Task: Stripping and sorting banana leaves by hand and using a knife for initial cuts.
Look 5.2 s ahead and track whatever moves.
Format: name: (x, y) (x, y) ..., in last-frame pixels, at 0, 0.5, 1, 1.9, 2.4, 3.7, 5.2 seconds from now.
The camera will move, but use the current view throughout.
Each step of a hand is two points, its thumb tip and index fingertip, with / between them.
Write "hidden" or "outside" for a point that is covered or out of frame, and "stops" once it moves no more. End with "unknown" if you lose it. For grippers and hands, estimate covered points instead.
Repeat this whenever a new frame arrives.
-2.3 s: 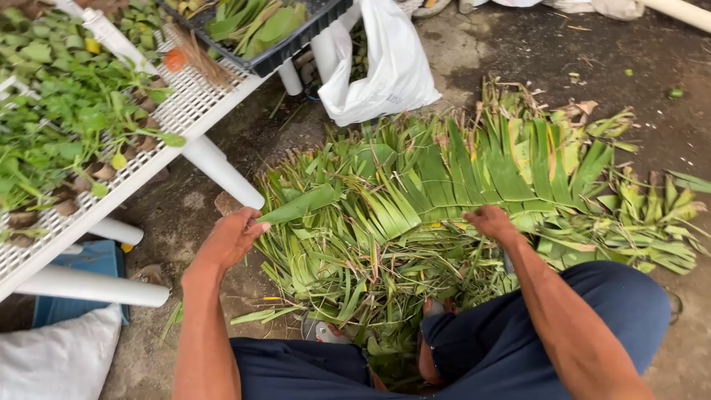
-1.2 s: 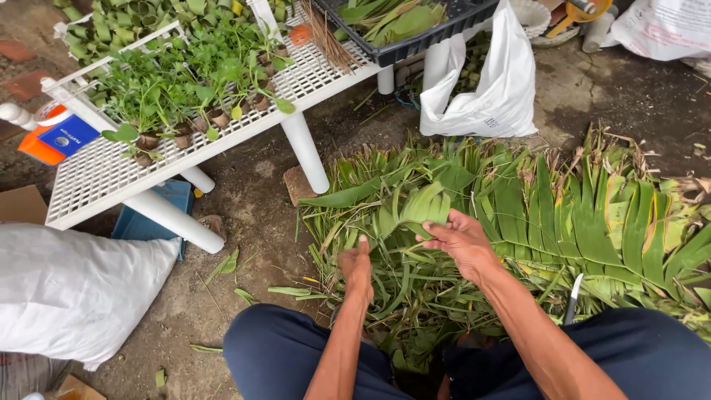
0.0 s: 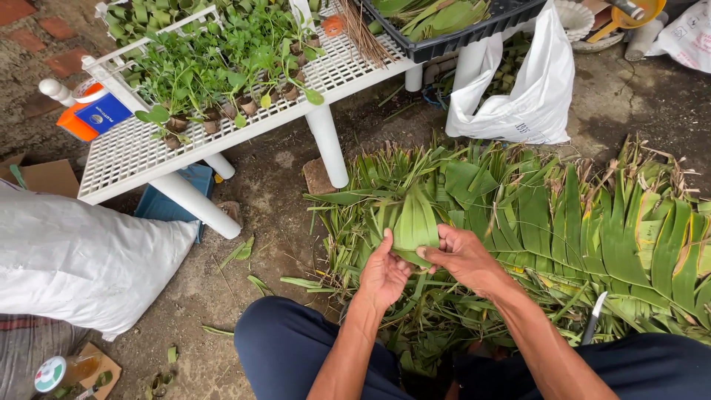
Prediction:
pale green banana leaf section: (412, 226) (392, 215) (369, 189) (425, 228) (397, 223) (427, 237) (419, 237)
left hand: (389, 231)/(404, 240) (368, 230)/(372, 240) (352, 196)/(359, 192) (401, 239)/(419, 248) (407, 240)/(399, 238) (433, 265)/(425, 251) (428, 264)/(420, 254)
right hand: (424, 252)/(428, 250) (487, 362)/(473, 276) unknown

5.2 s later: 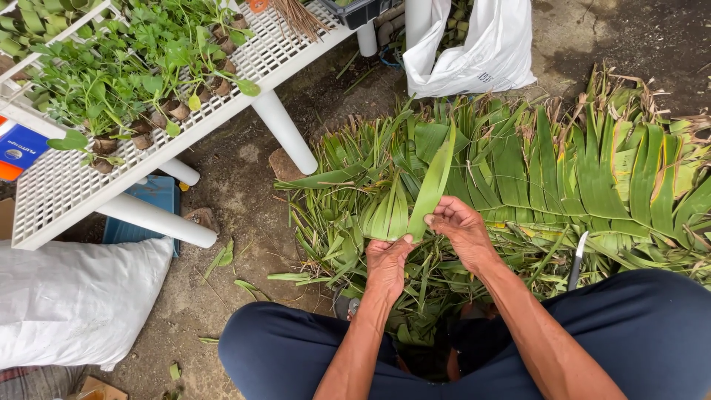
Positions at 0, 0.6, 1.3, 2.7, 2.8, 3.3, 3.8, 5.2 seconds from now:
pale green banana leaf section: (398, 213) (389, 212) (392, 212) (395, 210) (394, 215) (380, 209) stops
bunch of torn banana leaf strips: hidden hidden hidden hidden hidden hidden (434, 205) (496, 186)
left hand: (411, 240)/(401, 230) (405, 236)/(394, 224) (411, 236)/(398, 222) (411, 236)/(401, 221) (409, 239)/(400, 226) (395, 228)/(384, 218) (383, 225)/(397, 218) (380, 221)/(393, 225)
right hand: (428, 222)/(429, 202) (422, 224)/(421, 218) (423, 221)/(423, 219) (420, 220)/(423, 217) (428, 214)/(429, 210) (502, 177)/(516, 174) (419, 208)/(429, 223) (490, 173)/(488, 175)

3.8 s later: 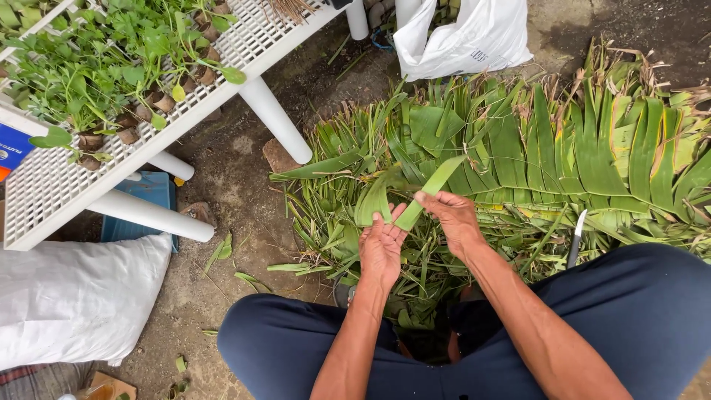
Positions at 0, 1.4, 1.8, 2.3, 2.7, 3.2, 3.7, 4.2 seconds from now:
pale green banana leaf section: (374, 202) (374, 202) (388, 205) (385, 192) (383, 196) (385, 196) (390, 199) (377, 207)
bunch of torn banana leaf strips: (429, 191) (492, 169) (416, 193) (426, 182) (447, 186) (449, 180) (444, 180) (443, 184)
left hand: (379, 214)/(393, 206) (375, 210)/(388, 213) (393, 211)/(408, 210) (387, 214)/(384, 203) (383, 216)/(380, 205) (382, 216)/(380, 204) (386, 219)/(386, 209) (362, 222)/(384, 218)
right hand: (414, 194)/(424, 209) (485, 156)/(483, 158) (406, 214)/(409, 216) (419, 207)/(417, 207) (444, 181)/(425, 185) (442, 184)/(431, 190) (424, 189)/(420, 197) (414, 203)/(420, 201)

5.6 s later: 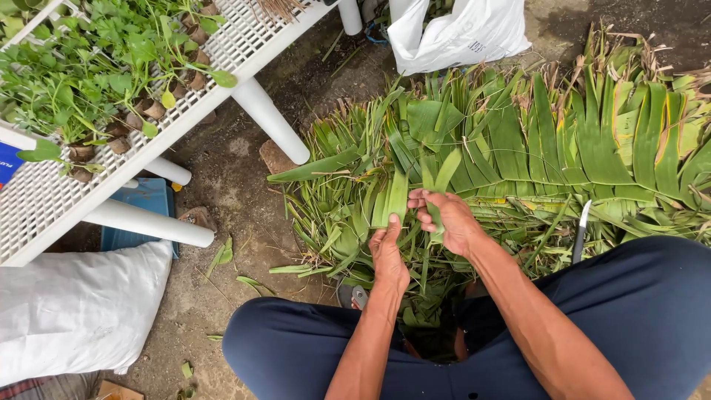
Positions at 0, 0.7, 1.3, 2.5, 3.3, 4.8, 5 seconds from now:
bunch of torn banana leaf strips: (439, 183) (439, 183) (445, 182) (444, 193) (491, 150) (441, 182) (436, 182)
left hand: (394, 224)/(397, 223) (392, 218)/(398, 219) (387, 216)/(388, 214) (379, 222)/(387, 218) (402, 220)/(406, 216) (378, 221)/(388, 214) (380, 223)/(390, 217)
right hand: (426, 196)/(413, 195) (412, 207)/(412, 211) (415, 209)/(417, 204) (409, 201)/(414, 203) (476, 159)/(481, 164) (420, 215)/(421, 212) (422, 216)/(436, 205)

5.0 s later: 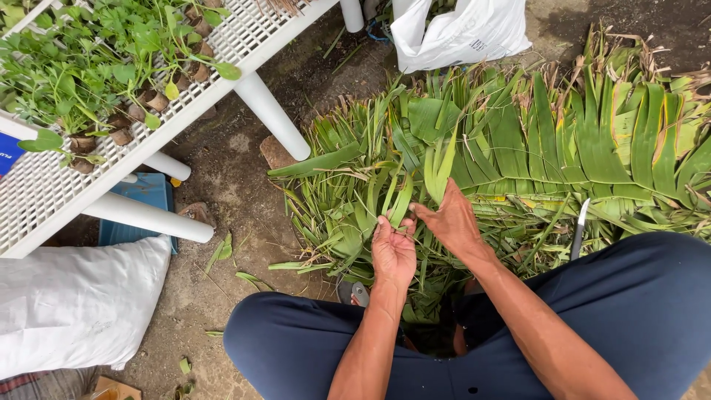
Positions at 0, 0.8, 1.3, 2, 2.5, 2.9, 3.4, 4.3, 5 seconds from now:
pale green banana leaf section: (392, 202) (386, 209) (388, 209) (387, 205) (383, 216) (382, 213) (380, 213) (372, 194) (372, 197)
bunch of torn banana leaf strips: (438, 176) (443, 174) (454, 172) (471, 154) (439, 187) (472, 165) (426, 193) (459, 172) (454, 188)
left hand: (381, 217)/(391, 211) (381, 216)/(394, 212) (389, 218)/(397, 214) (397, 211)/(405, 211) (421, 220)/(419, 228) (390, 222)/(414, 216) (396, 218)/(413, 222) (362, 218)/(361, 210) (363, 218)/(362, 210)
right hand: (424, 209)/(437, 198) (412, 200)/(421, 205) (419, 192)/(424, 191) (436, 183)/(440, 184) (408, 200)/(410, 204) (439, 179)/(424, 188) (417, 232)/(417, 229) (435, 177)/(417, 187) (424, 191)/(414, 203)

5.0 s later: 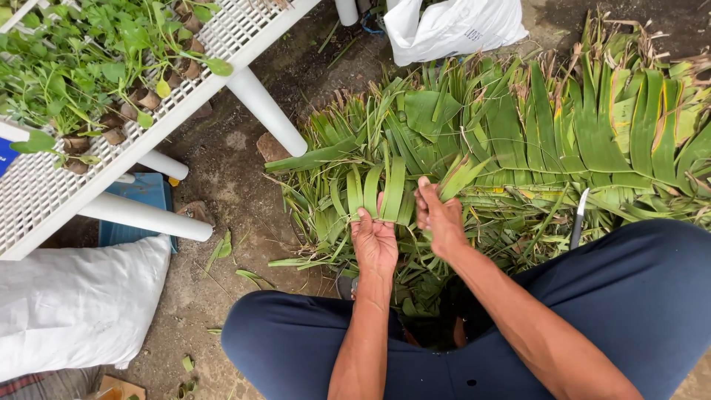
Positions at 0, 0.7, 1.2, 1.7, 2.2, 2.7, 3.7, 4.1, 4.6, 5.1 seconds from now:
pale green banana leaf section: (372, 192) (377, 192) (373, 196) (374, 198) (357, 208) (373, 200) (352, 191) (370, 188) (373, 190) (363, 198)
bunch of torn banana leaf strips: (454, 181) (442, 170) (439, 171) (435, 176) (492, 117) (438, 173) (531, 116) (453, 176) (444, 176) (436, 173)
left hand: (364, 214)/(362, 206) (391, 211)/(387, 204) (382, 214)/(381, 212) (383, 209)/(383, 206) (371, 213)/(374, 216) (372, 211)/(376, 214) (377, 201)/(377, 205) (385, 207)/(388, 214) (388, 207)/(388, 212) (383, 206)/(370, 189)
right hand: (424, 185)/(414, 197) (405, 202)/(407, 196) (402, 203)/(402, 195) (404, 212)/(405, 208) (505, 119)/(501, 109) (410, 200)/(420, 203) (523, 111)/(529, 125) (444, 161)/(434, 163) (436, 163)/(420, 175) (422, 175)/(408, 193)

